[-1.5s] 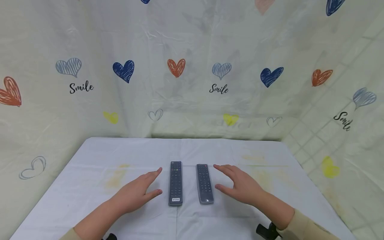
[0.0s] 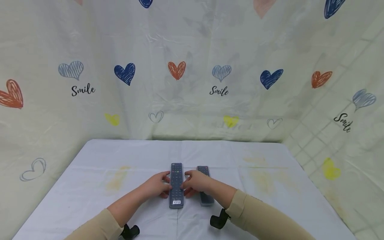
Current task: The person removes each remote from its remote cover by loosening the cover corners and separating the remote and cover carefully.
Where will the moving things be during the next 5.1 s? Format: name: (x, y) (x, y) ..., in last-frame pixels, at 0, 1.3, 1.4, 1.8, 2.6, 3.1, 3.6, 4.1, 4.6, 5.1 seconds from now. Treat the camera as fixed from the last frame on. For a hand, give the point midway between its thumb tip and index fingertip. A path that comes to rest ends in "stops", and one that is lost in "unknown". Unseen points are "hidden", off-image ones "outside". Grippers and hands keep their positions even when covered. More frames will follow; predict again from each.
black remote with white label: (176, 185) (188, 168) (189, 169) (189, 169) (190, 166) (190, 169) (189, 171) (188, 172) (189, 177) (192, 182)
translucent silicone remote cover: (176, 185) (188, 168) (189, 169) (189, 169) (190, 166) (190, 169) (189, 171) (188, 172) (189, 177) (192, 182)
left hand: (176, 181) (186, 164) (187, 164) (188, 165) (187, 165) (187, 168) (189, 171) (187, 172) (186, 179) (190, 186)
right hand: (187, 181) (200, 162) (200, 161) (199, 164) (200, 164) (201, 168) (199, 171) (198, 172) (200, 168) (198, 169)

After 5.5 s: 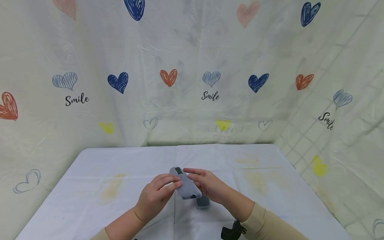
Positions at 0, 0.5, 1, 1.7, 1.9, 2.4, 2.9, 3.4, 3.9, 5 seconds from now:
left hand: (184, 187) (184, 186) (177, 173) (182, 168) (184, 168) (182, 167) (183, 164) stops
right hand: (191, 173) (192, 172) (193, 170) (195, 169) (195, 166) (191, 162) (189, 162) stops

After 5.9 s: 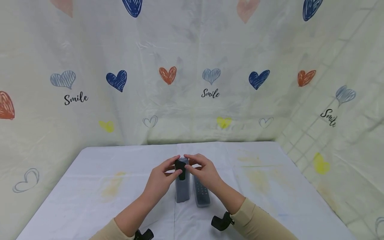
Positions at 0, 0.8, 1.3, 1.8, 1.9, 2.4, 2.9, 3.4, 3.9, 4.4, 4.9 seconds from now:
left hand: (186, 164) (186, 165) (187, 165) (186, 166) (185, 166) (185, 166) (183, 168) (181, 172) (180, 171) (180, 175) (181, 179)
right hand: (189, 162) (191, 161) (192, 161) (191, 163) (190, 163) (189, 165) (192, 168) (193, 169) (194, 170) (194, 174) (194, 179)

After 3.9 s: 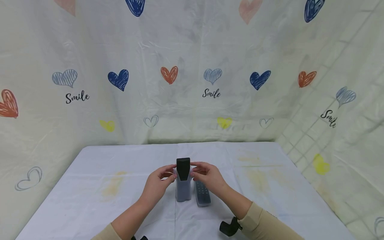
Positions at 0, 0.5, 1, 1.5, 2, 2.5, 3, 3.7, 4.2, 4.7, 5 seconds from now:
translucent silicone remote cover: (184, 187) (184, 188) (184, 190) (184, 191) (184, 191) (184, 190) (184, 190) (184, 191) (183, 194) (182, 196) (179, 190)
left hand: (182, 171) (181, 175) (182, 179) (182, 181) (184, 171) (184, 165) (185, 164) (186, 163) (189, 165) (192, 167) (189, 167)
right hand: (195, 169) (195, 174) (195, 178) (195, 180) (195, 175) (194, 171) (193, 162) (194, 163) (194, 166) (195, 163) (194, 162)

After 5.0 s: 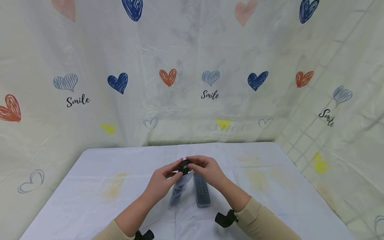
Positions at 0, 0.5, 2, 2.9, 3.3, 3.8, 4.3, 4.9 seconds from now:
black remote with white label: (180, 182) (182, 182) (184, 177) (187, 168) (189, 167) (189, 165) stops
translucent silicone remote cover: (178, 190) (182, 191) (184, 186) (186, 176) stops
left hand: (188, 167) (184, 165) (182, 171) (183, 181) (184, 183) (182, 184) (180, 187) (181, 181)
right hand: (192, 162) (190, 163) (191, 157) (198, 148) (200, 146) (201, 145) (205, 143) (205, 141)

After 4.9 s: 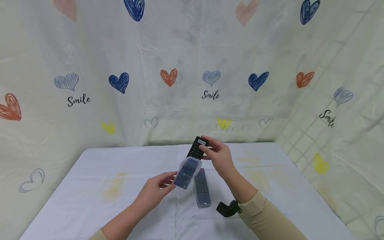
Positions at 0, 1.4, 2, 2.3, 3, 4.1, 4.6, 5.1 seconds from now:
black remote with white label: (191, 163) (192, 164) (191, 164) (192, 163) (193, 161) (198, 150) (200, 152) (196, 167)
translucent silicone remote cover: (187, 174) (186, 177) (185, 180) (182, 183) (183, 182) (175, 184) (164, 183) (143, 186)
left hand: (182, 180) (183, 178) (183, 179) (181, 181) (182, 181) (173, 182) (164, 179) (141, 178)
right hand: (206, 141) (205, 141) (205, 141) (207, 140) (208, 138) (217, 131) (218, 133) (209, 146)

